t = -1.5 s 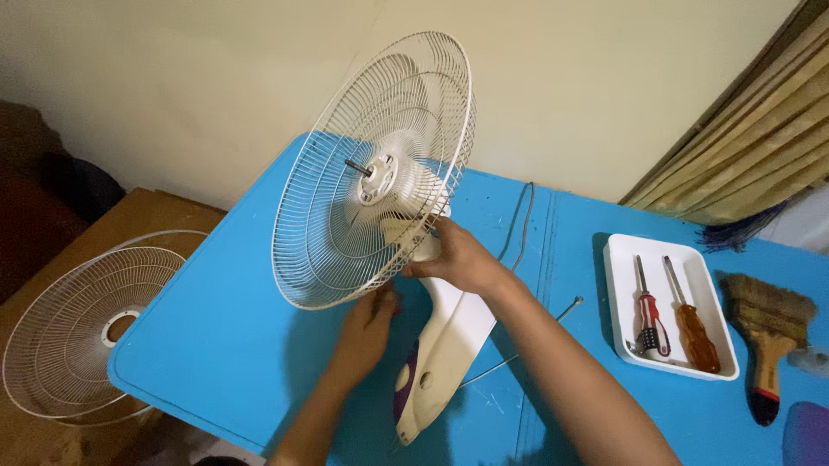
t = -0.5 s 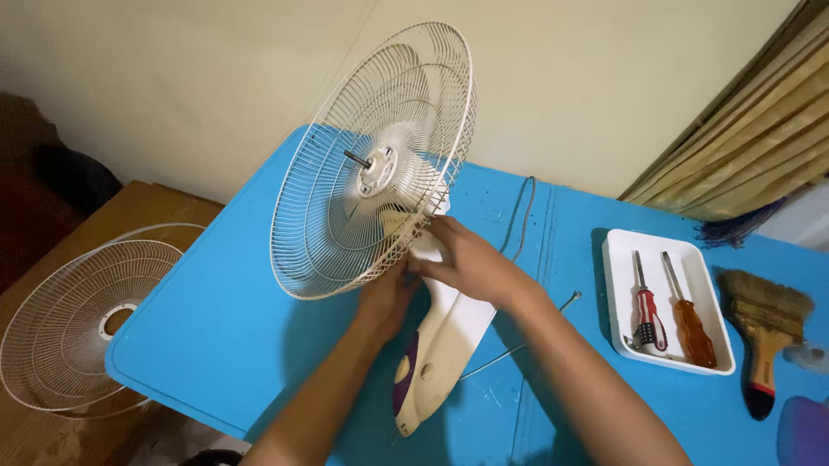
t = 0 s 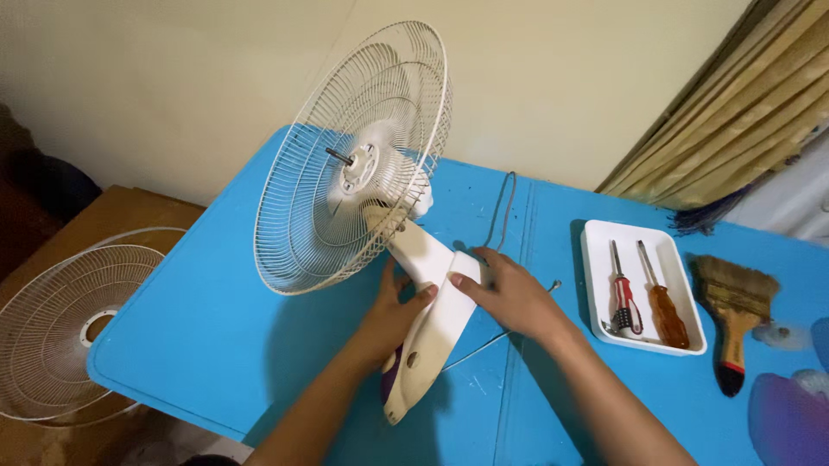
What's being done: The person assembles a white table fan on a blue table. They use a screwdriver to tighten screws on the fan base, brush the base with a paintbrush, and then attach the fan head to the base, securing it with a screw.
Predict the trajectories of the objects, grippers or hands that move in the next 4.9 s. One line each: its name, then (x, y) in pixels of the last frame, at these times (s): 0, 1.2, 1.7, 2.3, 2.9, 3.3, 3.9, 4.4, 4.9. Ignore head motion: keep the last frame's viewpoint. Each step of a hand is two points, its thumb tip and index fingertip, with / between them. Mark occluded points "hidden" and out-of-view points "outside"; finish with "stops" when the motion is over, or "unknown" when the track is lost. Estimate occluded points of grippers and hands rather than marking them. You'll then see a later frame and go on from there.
white table fan: (381, 212) (403, 220) stops
flag-pattern screwdriver: (623, 290) (650, 293) (662, 301) (671, 291) stops
left hand: (430, 289)/(396, 254) (594, 385)/(583, 322) (591, 360)/(594, 325) (582, 346)/(592, 317) (585, 331)/(590, 305) (591, 321)/(595, 302) (588, 319)/(587, 303) stops
right hand: (454, 277)/(474, 251) (626, 308)/(629, 297) (644, 330)/(656, 319) (602, 333)/(601, 329) (616, 310)/(618, 309) (610, 318)/(593, 315) (610, 313)/(586, 325) (607, 317)/(588, 332) (604, 311)/(580, 324)

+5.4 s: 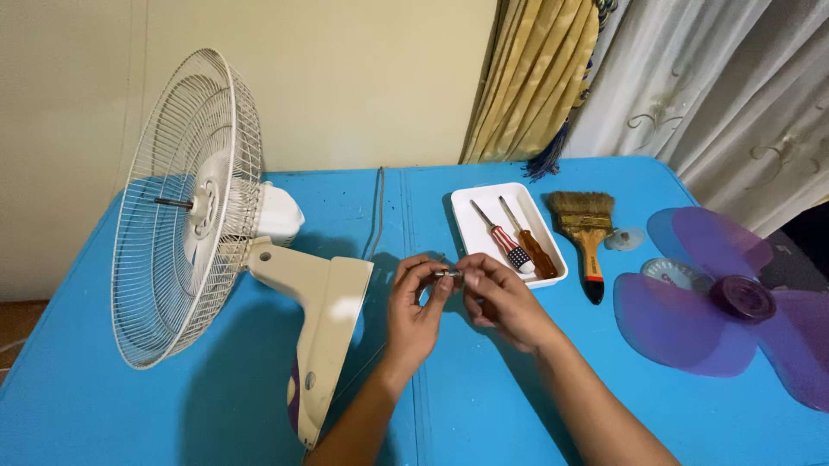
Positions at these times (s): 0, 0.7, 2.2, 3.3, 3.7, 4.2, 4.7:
right hand: (472, 274)/(461, 275) (459, 268)/(448, 288) (462, 276)/(458, 291) (465, 271)/(452, 297) (462, 283)/(460, 279) (464, 288)/(460, 278) (464, 272)/(452, 287)

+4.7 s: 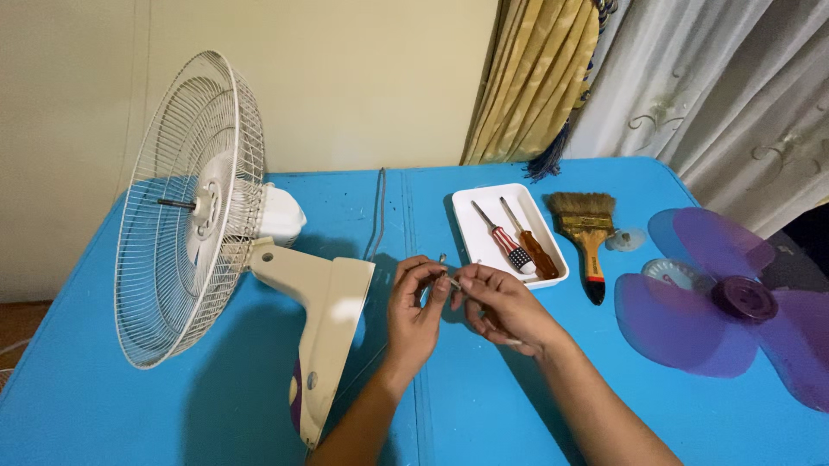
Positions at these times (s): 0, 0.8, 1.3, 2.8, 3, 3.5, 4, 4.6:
right hand: (465, 274)/(453, 289) (473, 271)/(450, 272) (469, 286)/(456, 268) (466, 282)/(455, 270) (467, 271)/(456, 286) (462, 292)/(460, 279) (463, 282)/(458, 283) (466, 281)/(460, 279)

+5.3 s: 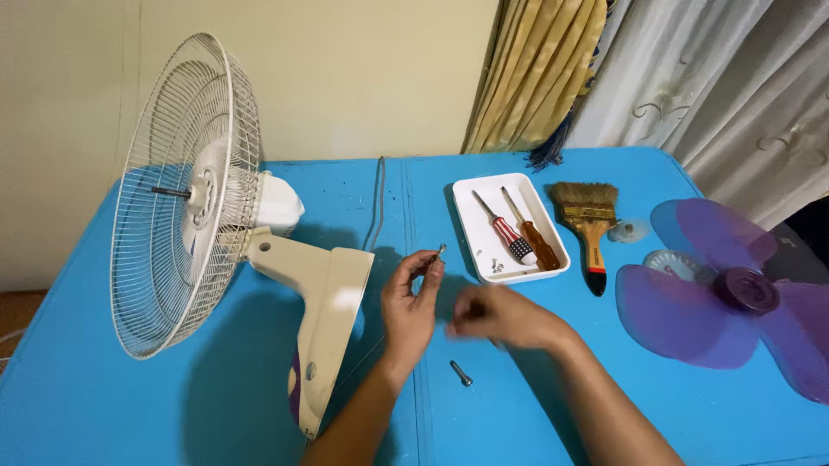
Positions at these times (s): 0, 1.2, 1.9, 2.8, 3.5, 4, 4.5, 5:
white table fan: (238, 239) (238, 239) (225, 234) stops
metal bolt: (461, 374) (408, 262) hidden hidden hidden hidden hidden hidden
left hand: (440, 267)/(437, 255) (321, 333)/(325, 314) (251, 281)/(253, 278) (263, 275)/(269, 265) (261, 275)/(270, 264) (261, 274)/(267, 265) (238, 277)/(252, 264) (243, 278)/(254, 267)
right hand: (451, 335)/(464, 329) (419, 266)/(415, 247) (261, 235)/(259, 224) (264, 239)/(259, 228) (262, 244)/(255, 236) (257, 245)/(248, 235) (263, 238)/(252, 223) (272, 234)/(277, 223)

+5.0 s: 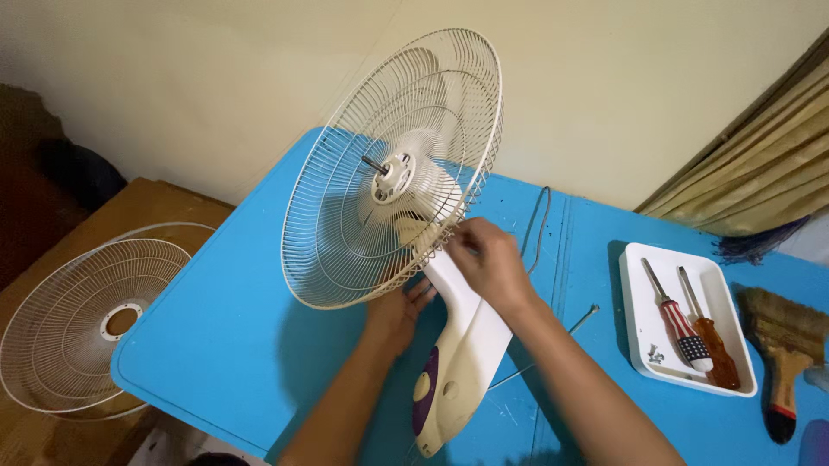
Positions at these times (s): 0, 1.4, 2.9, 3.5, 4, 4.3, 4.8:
left hand: (399, 266)/(408, 259) (400, 264)/(410, 262) (407, 266)/(415, 266) (415, 265)/(423, 263) (437, 257)/(443, 262) stops
right hand: (452, 242)/(458, 234) (448, 287)/(462, 263) (442, 287)/(454, 265) (446, 283)/(462, 264) (441, 278)/(465, 261) (483, 235)/(470, 234) (461, 215)/(457, 208)

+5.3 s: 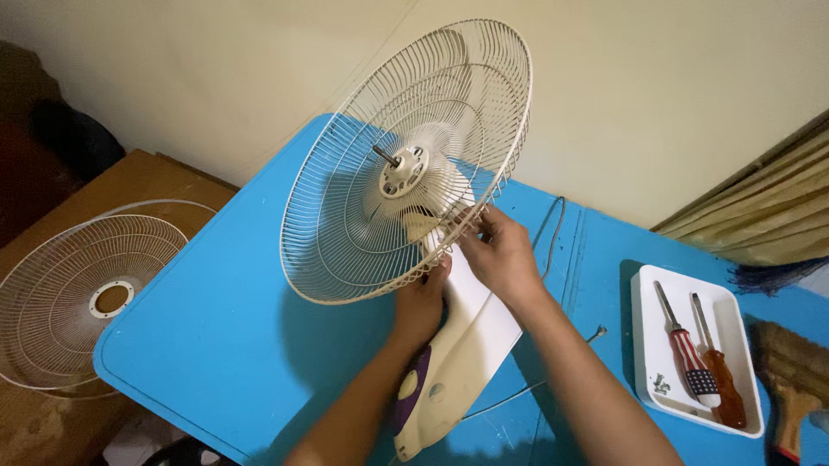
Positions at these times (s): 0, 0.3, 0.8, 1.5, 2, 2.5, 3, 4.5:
left hand: (445, 261)/(448, 264) (446, 261)/(448, 263) (444, 262)/(449, 264) (445, 259)/(448, 257) (431, 272)/(432, 270) (422, 263)/(433, 259) (434, 276)/(438, 260) (429, 273)/(433, 267)
right hand: (458, 232)/(457, 218) (454, 231)/(451, 217) (463, 246)/(452, 235) (462, 268)/(459, 226) (449, 293)/(448, 243) (452, 284)/(451, 242) stops

